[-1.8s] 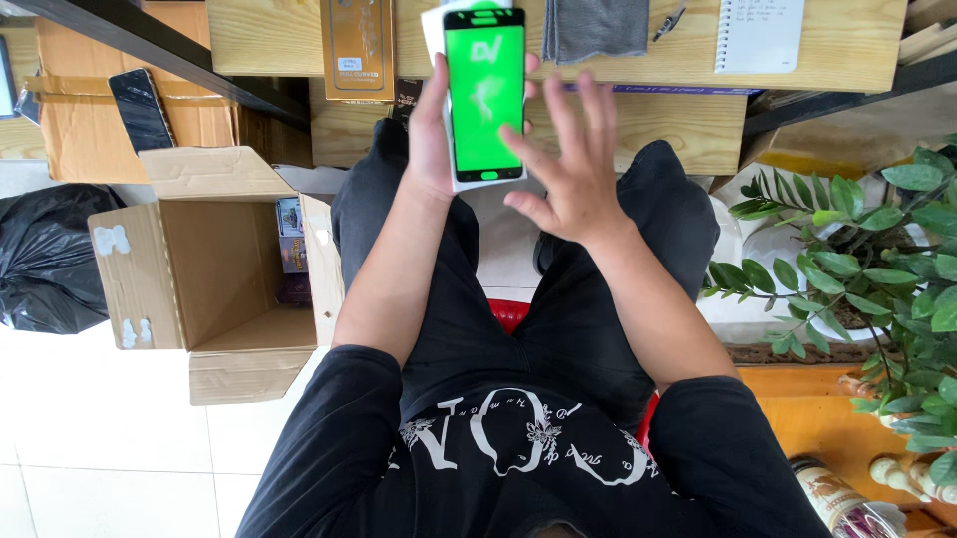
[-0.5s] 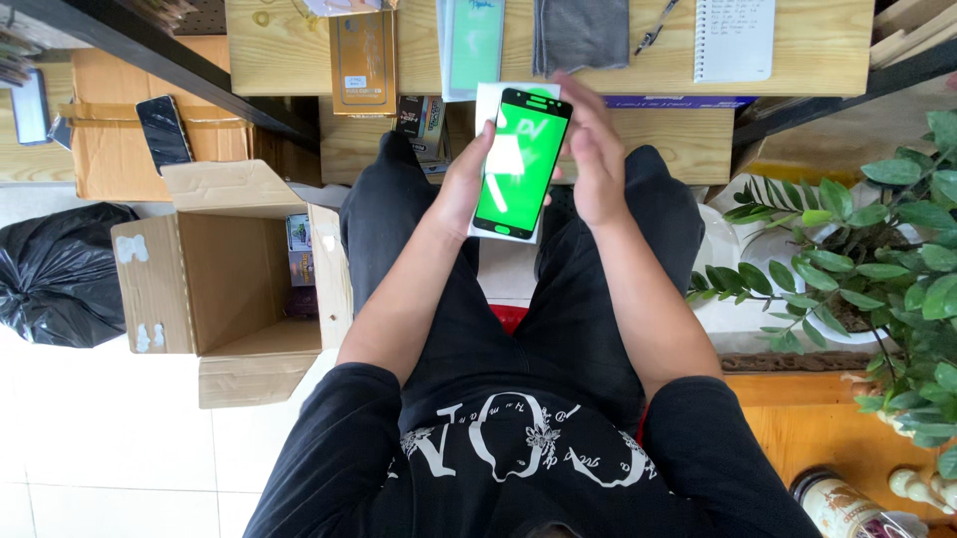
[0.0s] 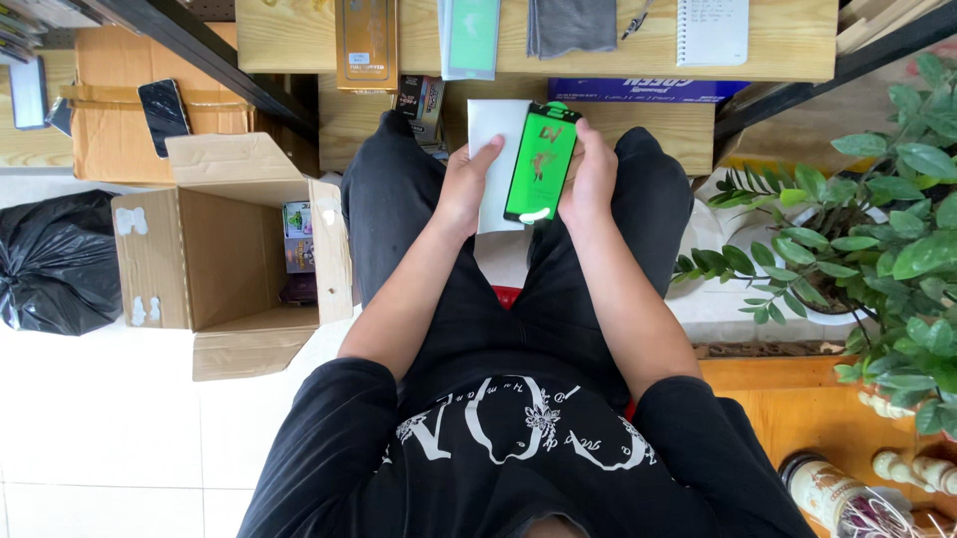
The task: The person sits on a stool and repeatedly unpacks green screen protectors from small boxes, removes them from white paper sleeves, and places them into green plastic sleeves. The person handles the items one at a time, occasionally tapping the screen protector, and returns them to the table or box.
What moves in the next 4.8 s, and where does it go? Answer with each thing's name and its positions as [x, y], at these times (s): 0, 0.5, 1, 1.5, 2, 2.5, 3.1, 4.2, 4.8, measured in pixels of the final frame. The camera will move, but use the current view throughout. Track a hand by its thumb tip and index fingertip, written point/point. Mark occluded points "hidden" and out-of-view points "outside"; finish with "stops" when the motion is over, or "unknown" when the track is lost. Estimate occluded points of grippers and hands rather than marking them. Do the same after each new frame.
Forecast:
green screen protector with black border: [541, 163] [562, 161] [611, 132] [580, 133] [562, 146] [524, 178] [500, 208] [360, 33] [364, 33]
white paper sleeve: [498, 167] [508, 190] [507, 188] [520, 216] [515, 234] [515, 216] [500, 202] [360, 33] [364, 33]
left hand: [505, 132]/[512, 145] [528, 180]/[529, 170] [519, 183]/[516, 182] [538, 207]/[536, 212] [538, 203]/[545, 196] [522, 180]/[529, 172] [513, 162]/[510, 163] [406, 30]/[345, 9] [398, 47]/[349, 6]
right hand: [575, 121]/[569, 128] [603, 108]/[542, 106] [670, 99]/[626, 69] [634, 94]/[592, 57] [605, 104]/[569, 78] [563, 134]/[526, 124] [523, 163]/[510, 150] [502, 148]/[496, 144] [496, 152]/[489, 148]

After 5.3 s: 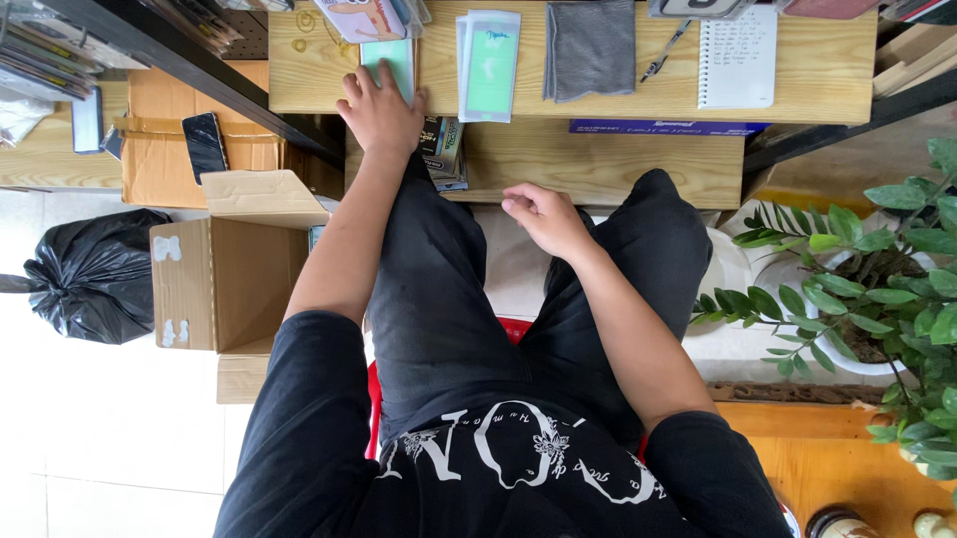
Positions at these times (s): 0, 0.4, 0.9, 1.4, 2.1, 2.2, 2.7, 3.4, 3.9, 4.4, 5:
green screen protector with black border: [490, 70] [490, 70] [491, 73] [481, 85] [577, 153] [573, 156] [564, 165] [527, 220] [493, 210] [508, 197] [540, 236]
white paper sleeve with blue writing: [490, 67] [490, 67] [491, 71] [482, 83] [578, 148] [574, 151] [564, 159] [528, 212] [495, 202] [509, 205] [535, 249]
left hand: [422, 89]/[379, 62] [494, 141]/[512, 83] [488, 109]/[494, 111] [474, 112]/[480, 111] [493, 313]/[478, 273] [489, 329]/[478, 285] [489, 312]/[469, 251] [514, 183]/[563, 180] [459, 164]/[529, 169] [487, 171]/[538, 179] [527, 207]/[574, 228]
right hand: [505, 204]/[502, 197] [506, 203]/[502, 196] [509, 207]/[507, 195] [525, 185]/[526, 179] [573, 168]/[575, 155] [570, 171]/[572, 158] [565, 175]/[562, 162] [539, 211]/[529, 210] [510, 243]/[510, 242] [517, 244]/[515, 238] [605, 214]/[571, 160]

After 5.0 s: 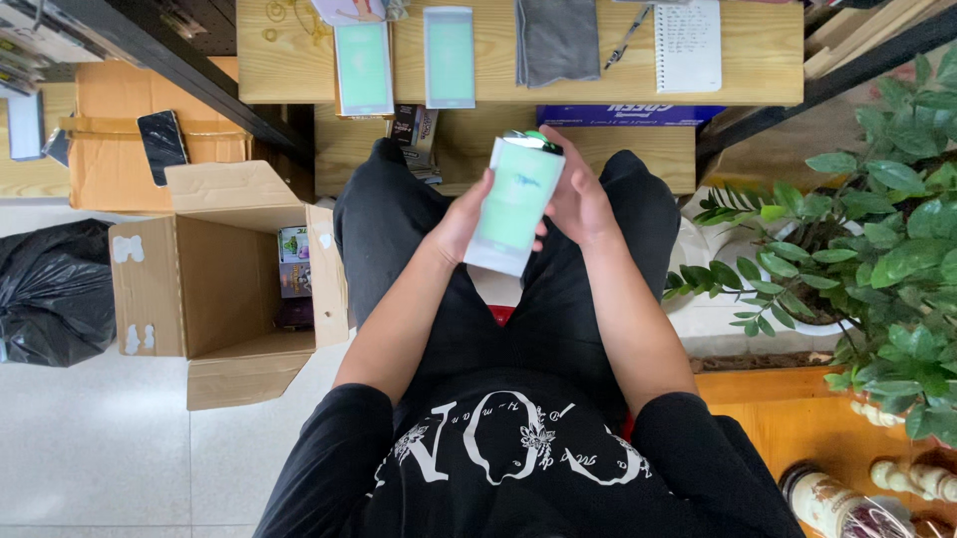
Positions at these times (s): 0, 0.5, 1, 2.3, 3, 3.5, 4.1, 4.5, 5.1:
green screen protector with black border: [517, 193] [577, 181] [540, 206] [488, 215] [493, 219] [481, 220] [444, 206] [439, 209] [451, 214]
white paper sleeve with blue writing: [513, 206] [539, 251] [529, 244] [482, 218] [490, 221] [478, 220] [439, 205] [436, 208] [447, 213]
left hand: [502, 170]/[546, 192] [528, 209]/[576, 250] [517, 184]/[571, 209] [461, 183]/[506, 183] [458, 191]/[511, 191] [445, 181]/[503, 178] [397, 183]/[461, 157] [390, 188]/[456, 159] [403, 190]/[470, 163]
right hand: [575, 176]/[540, 130] [642, 145]/[600, 111] [590, 145]/[553, 132] [491, 251]/[480, 188] [508, 262]/[508, 188] [466, 314]/[456, 245] [482, 319]/[476, 263] [476, 321]/[467, 274] [474, 336]/[466, 287]

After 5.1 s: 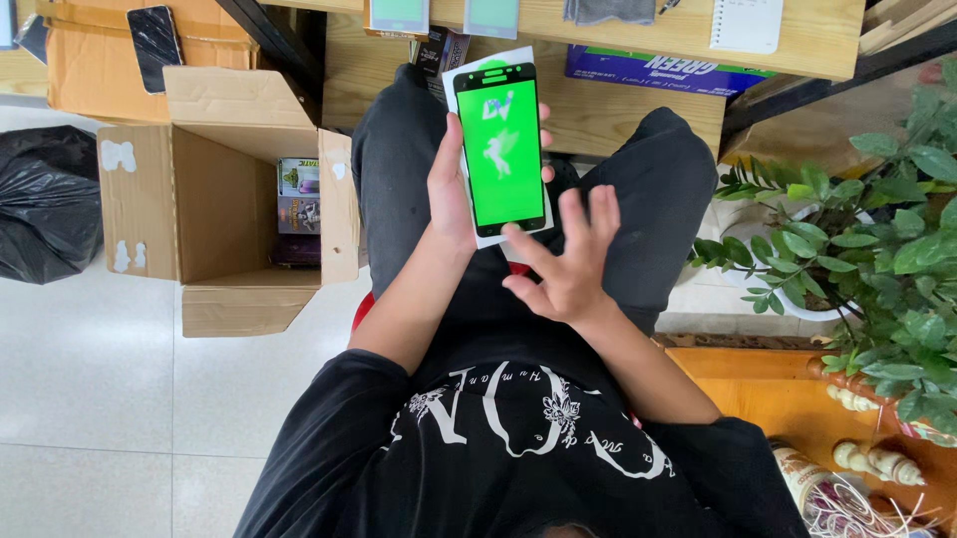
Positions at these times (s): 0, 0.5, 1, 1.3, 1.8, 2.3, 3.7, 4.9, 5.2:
green screen protector with black border: [501, 149] [542, 184] [544, 185] [546, 192] [543, 189] [533, 186] [487, 149] [531, 176] [558, 181]
white paper sleeve with blue writing: [496, 148] [542, 182] [544, 182] [546, 187] [540, 185] [527, 179] [483, 152] [511, 178] [537, 196]
left hand: [454, 115]/[528, 93] [511, 140]/[579, 145] [499, 140]/[569, 142] [509, 153]/[555, 157] [513, 150]/[563, 158] [500, 135]/[556, 143] [439, 107]/[508, 89] [510, 153]/[523, 90] [558, 211]/[557, 107]
right hand: [508, 284]/[505, 231] [543, 249]/[517, 182] [521, 281]/[499, 205] [544, 242]/[513, 156] [573, 194]/[584, 104] [584, 192]/[594, 104] [541, 273]/[534, 212] [552, 285]/[513, 213] [590, 254]/[544, 166]

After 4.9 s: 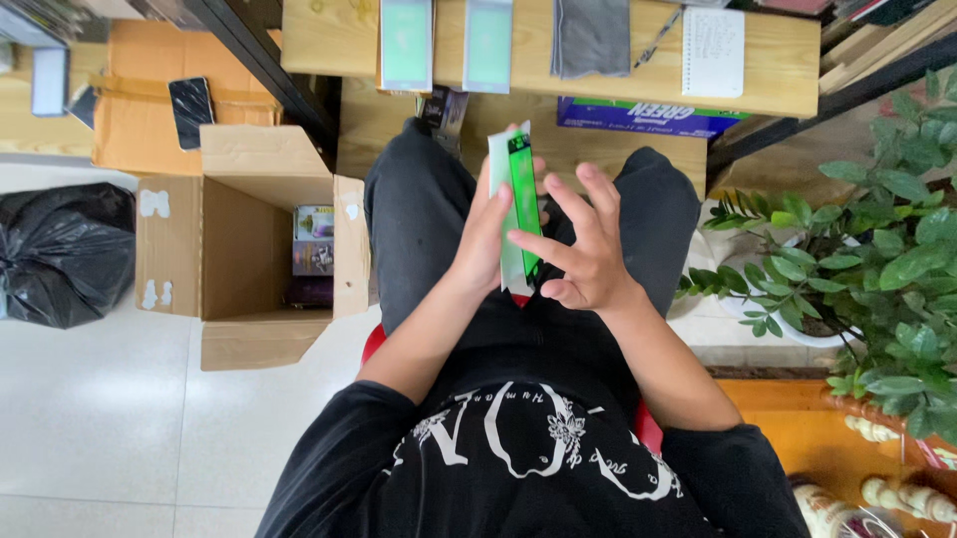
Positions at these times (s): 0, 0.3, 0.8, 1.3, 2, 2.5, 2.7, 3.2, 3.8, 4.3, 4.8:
green screen protector with black border: [525, 206] [548, 208] [560, 216] [557, 220] [560, 203] [600, 199] [598, 199] [608, 177] [602, 178] [606, 171] [596, 173]
white paper sleeve with blue writing: [507, 209] [531, 224] [537, 219] [534, 217] [526, 216] [485, 185] [501, 190] [516, 206] [517, 216] stops
left hand: [505, 185]/[515, 135] [549, 234]/[545, 148] [567, 275]/[544, 157] [564, 273]/[534, 151] [570, 264]/[531, 149] [472, 152]/[505, 149] [492, 160]/[535, 157] [507, 159]/[526, 156] [498, 183]/[540, 168] stops
right hand: [547, 301]/[510, 239] [578, 268]/[534, 195] [625, 228]/[557, 168] [627, 209]/[561, 164] [577, 223]/[561, 138] [693, 157]/[591, 108] [683, 153]/[587, 111] [695, 121]/[591, 86] [692, 122]/[589, 91] [698, 111]/[599, 70] [684, 106]/[590, 68]

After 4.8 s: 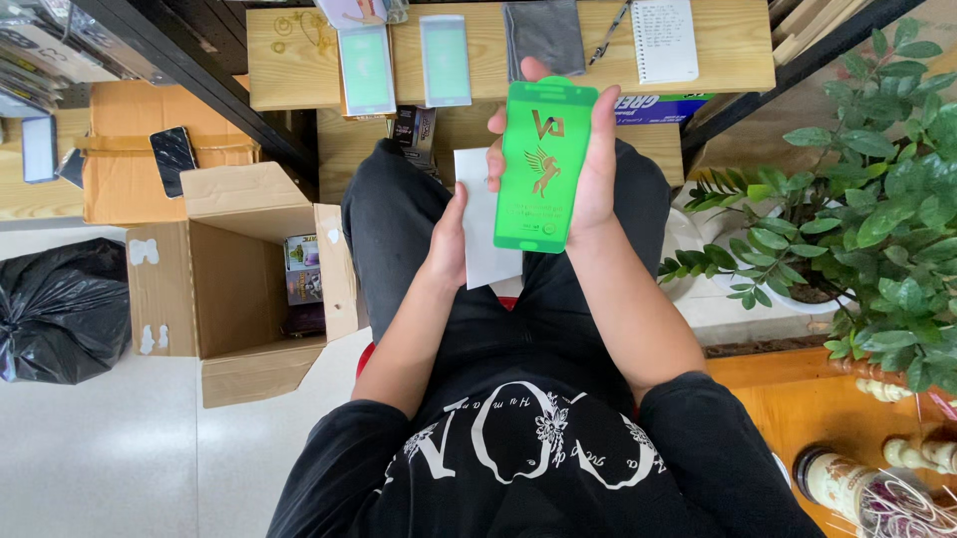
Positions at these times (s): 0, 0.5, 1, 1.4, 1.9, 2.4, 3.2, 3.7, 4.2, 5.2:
green screen protector with black border: [544, 166] [540, 178] [542, 162] [537, 167] [528, 183] [533, 174] [508, 176] [515, 202] [526, 208] [527, 214]
white paper sleeve with blue writing: [481, 218] [481, 220] [480, 217] [480, 222] [477, 220] [477, 218] [493, 212] [496, 259] [504, 275] [504, 275]
left hand: [461, 186]/[499, 170] [462, 188]/[499, 179] [461, 183]/[499, 166] [463, 188]/[501, 172] [458, 185]/[494, 182] [456, 183]/[489, 183] [480, 202]/[491, 151] [474, 207]/[544, 202] [488, 212]/[551, 207] [490, 218]/[550, 210]
right hand: [614, 91]/[523, 67] [613, 111]/[516, 85] [613, 90]/[518, 69] [607, 92]/[516, 74] [597, 114]/[500, 97] [600, 103]/[507, 87] [509, 132]/[524, 103] [569, 143]/[503, 123] [585, 132]/[505, 132] [587, 143]/[506, 143]

